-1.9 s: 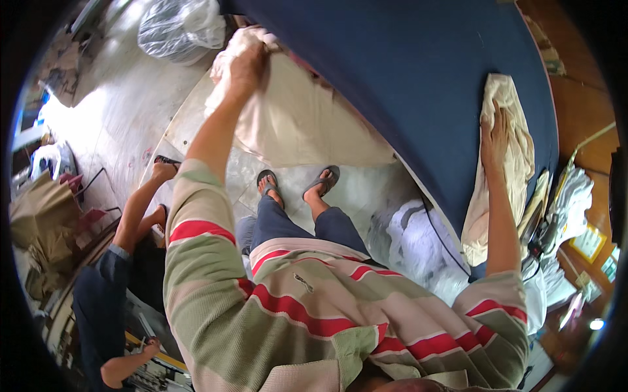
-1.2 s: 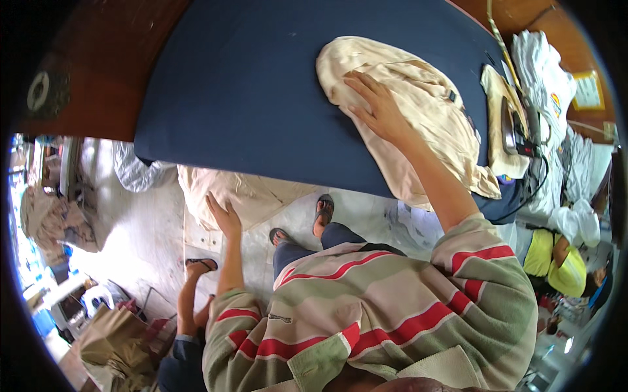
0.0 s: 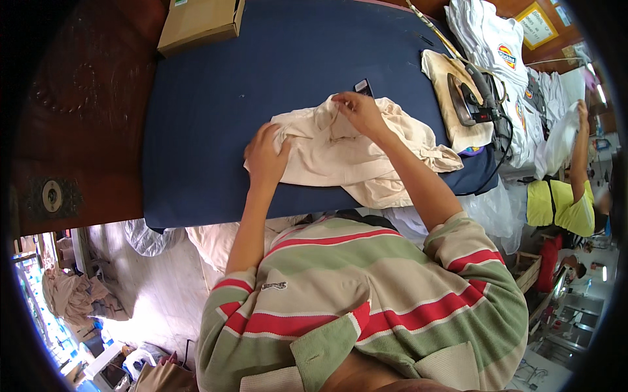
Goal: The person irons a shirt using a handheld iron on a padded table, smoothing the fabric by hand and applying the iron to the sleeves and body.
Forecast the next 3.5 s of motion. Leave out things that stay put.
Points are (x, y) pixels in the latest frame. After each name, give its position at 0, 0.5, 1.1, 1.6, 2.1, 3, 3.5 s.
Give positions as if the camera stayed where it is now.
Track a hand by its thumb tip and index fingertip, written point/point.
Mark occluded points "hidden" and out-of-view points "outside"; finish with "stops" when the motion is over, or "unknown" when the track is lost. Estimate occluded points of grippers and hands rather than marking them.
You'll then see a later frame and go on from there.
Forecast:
beige long-sleeved shirt: (348, 152) (353, 130) outside (287, 73) (291, 93) (282, 67) (294, 95)
left hand: (288, 141)/(280, 128) (282, 79)/(288, 72) unknown
right hand: (338, 106)/(334, 96) (384, 75)/(391, 80) unknown

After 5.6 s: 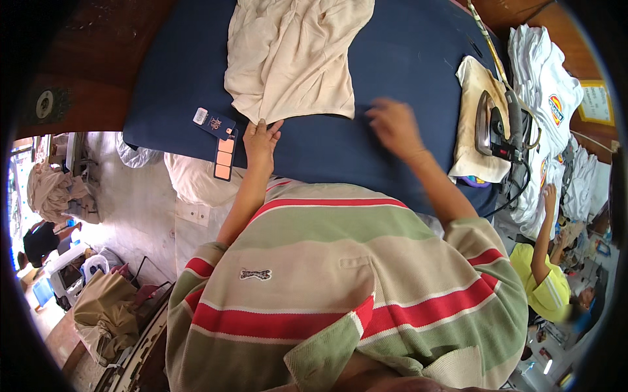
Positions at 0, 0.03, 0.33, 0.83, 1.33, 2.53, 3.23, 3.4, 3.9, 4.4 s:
beige long-sleeved shirt: (294, 57) (294, 58) (297, 59) (294, 58) (292, 58) (301, 43) (301, 44) (296, 37) (296, 14) (293, 1)
steam iron: (496, 127) (496, 127) (499, 129) (445, 125) (358, 129) (489, 118) (496, 121) stops
left hand: (263, 119)/(266, 112) (263, 119)/(265, 113) (267, 117)/(272, 112) (265, 114)/(263, 122) (263, 112)/(262, 114) (369, 125)/(357, 103) (299, 131)/(300, 119) (318, 112)/(324, 101) outside outside
right hand: (390, 113)/(390, 102) (404, 108)/(405, 94) (518, 112)/(528, 111) (453, 115)/(454, 90) (343, 118)/(354, 101) (495, 90)/(504, 95) (353, 100)/(345, 87) (351, 85)/(341, 75) (301, 59)/(314, 32) (283, 25)/(296, 6)

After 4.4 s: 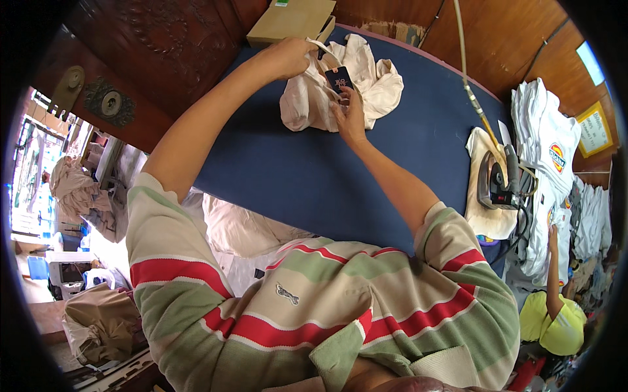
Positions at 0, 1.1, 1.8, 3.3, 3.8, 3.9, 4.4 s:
beige long-sleeved shirt: (339, 86) (201, 91) (296, 175) (295, 182) (289, 170) stops
steam iron: (498, 180) (498, 180) (498, 180) (361, 154) (456, 173) (481, 177) (495, 177)
left hand: (299, 62)/(310, 53) outside (292, 140)/(295, 124) (313, 153)/(316, 131) (333, 165)/(337, 146) (343, 173)/(348, 157) (338, 171)/(339, 167)
right hand: (329, 106)/(340, 90) (301, 85)/(298, 76) (479, 154)/(491, 147) (342, 134)/(354, 127) (453, 143)/(464, 134) (478, 148)/(491, 141) (436, 155)/(439, 145)

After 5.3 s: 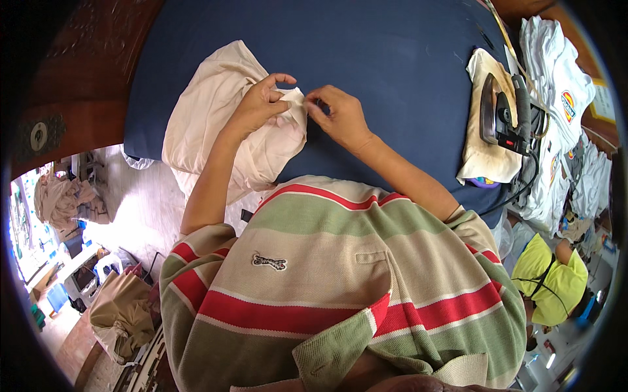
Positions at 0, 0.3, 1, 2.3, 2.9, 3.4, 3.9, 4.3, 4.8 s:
beige long-sleeved shirt: (228, 120) (227, 119) (232, 120) (232, 127) (213, 137) (180, 143) (94, 129) (229, 92) (256, 108)
small white sticker: (298, 95) (296, 94) (322, 90) hidden hidden hidden hidden hidden hidden
left hand: (290, 104)/(295, 84) (291, 104)/(295, 82) (291, 109)/(297, 101) (242, 134)/(241, 108) (185, 126)/(179, 117) (138, 142)/(131, 131) unknown
right hand: (308, 106)/(310, 100) (304, 107)/(306, 101) (325, 87)/(323, 90) (467, 192)/(470, 189) (296, 87)/(291, 79) (151, 71)/(156, 68) unknown

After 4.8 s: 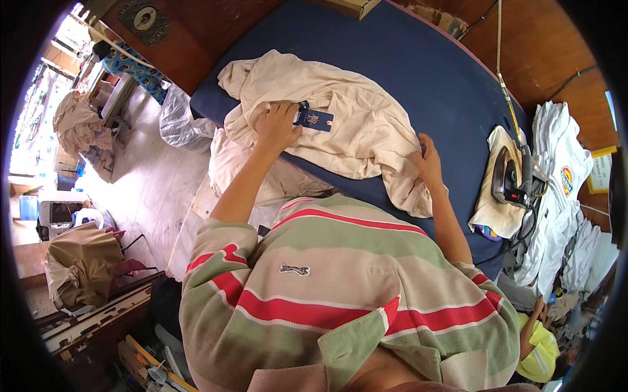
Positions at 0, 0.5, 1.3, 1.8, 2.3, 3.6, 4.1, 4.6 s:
beige long-sleeved shirt: (329, 120) (335, 122) (369, 81) outside (375, 100) (355, 107) (367, 96) (364, 95)
left hand: (300, 126)/(299, 104) (255, 62)/(256, 55) outside unknown
right hand: (414, 150)/(419, 135) (412, 161)/(420, 146) (507, 124)/(513, 117) unknown

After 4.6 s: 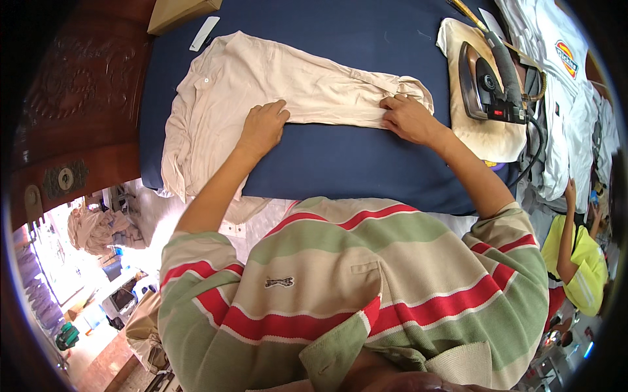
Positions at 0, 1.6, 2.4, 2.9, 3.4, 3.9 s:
beige long-sleeved shirt: (245, 98) (259, 91) stops
left hand: (279, 120)/(282, 115) (333, 56)/(333, 47) (269, 47)/(268, 43) (244, 57)/(235, 54) (242, 55)/(238, 45) (263, 51)/(263, 37)
right hand: (383, 120)/(386, 116) (343, 104)/(340, 95) (353, 99)/(359, 71) (323, 80)/(320, 68) (319, 85)/(311, 64) (322, 84)/(323, 57)

